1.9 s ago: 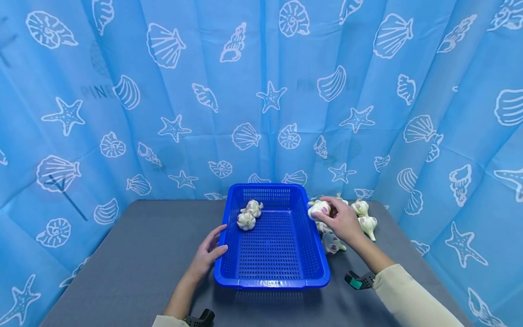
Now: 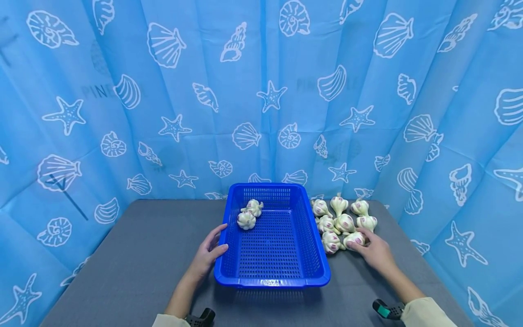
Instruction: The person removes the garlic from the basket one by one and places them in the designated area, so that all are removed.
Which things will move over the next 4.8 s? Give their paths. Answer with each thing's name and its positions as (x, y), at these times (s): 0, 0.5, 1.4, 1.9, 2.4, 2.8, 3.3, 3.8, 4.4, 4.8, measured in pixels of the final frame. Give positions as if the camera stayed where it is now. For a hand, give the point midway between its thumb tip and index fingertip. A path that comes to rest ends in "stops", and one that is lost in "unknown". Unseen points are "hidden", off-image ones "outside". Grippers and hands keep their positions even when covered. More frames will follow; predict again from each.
right hand: (357, 236) (360, 237) (367, 225) (358, 209) (341, 196) (323, 188) (299, 185) (282, 190) (264, 201) (256, 210)

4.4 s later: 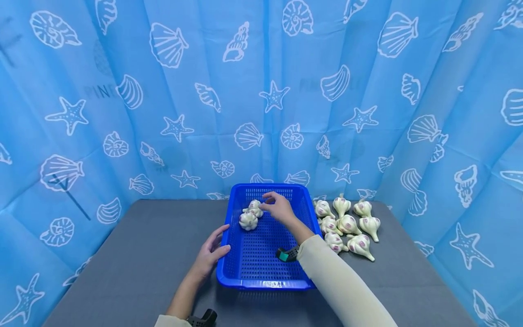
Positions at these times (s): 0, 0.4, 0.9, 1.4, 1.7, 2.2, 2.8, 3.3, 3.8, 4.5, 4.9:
white garlic bulb with purple streaks: (248, 221) (248, 221) (247, 220) (248, 229) (248, 231) (248, 233) (254, 228) (263, 213) (275, 196) (303, 176) (320, 176)
right hand: (266, 202) (258, 211) (251, 221) (252, 226) (251, 229) (252, 234) (256, 226) (267, 211) (279, 195) (309, 174) (326, 173)

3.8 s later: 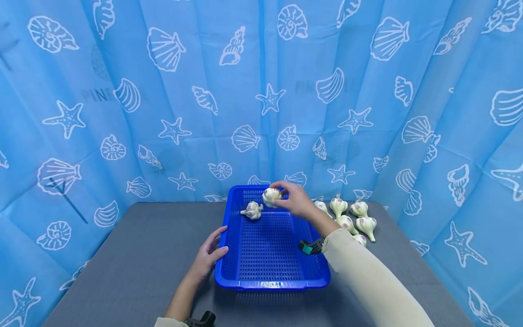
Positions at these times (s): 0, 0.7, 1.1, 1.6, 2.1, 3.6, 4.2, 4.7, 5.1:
white garlic bulb with purple streaks: (272, 197) (300, 177) (316, 177) (336, 188) (353, 202) (382, 242) (382, 246) stops
right hand: (276, 196) (305, 174) (322, 174) (343, 183) (357, 196) (388, 236) (387, 240) (387, 232) (379, 218)

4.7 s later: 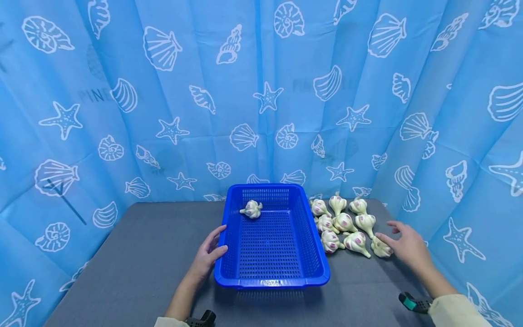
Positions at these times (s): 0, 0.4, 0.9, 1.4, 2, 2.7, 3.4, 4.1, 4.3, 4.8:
right hand: (386, 229) (378, 216) (360, 202) (340, 197) (316, 188) (291, 188) (275, 195) (261, 201) (257, 204) (253, 211)

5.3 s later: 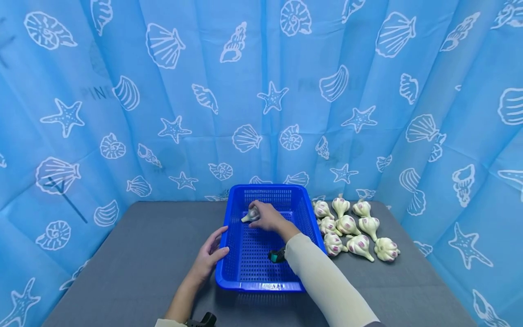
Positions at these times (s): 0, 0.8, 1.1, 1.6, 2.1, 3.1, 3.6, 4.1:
white garlic bulb with long stem: (253, 214) (253, 219) (255, 213) (264, 208) (278, 206) (318, 209) (336, 220) (345, 236)
right hand: (254, 218) (256, 218) (259, 213) (267, 208) (279, 205) (321, 206) (339, 215) (351, 229)

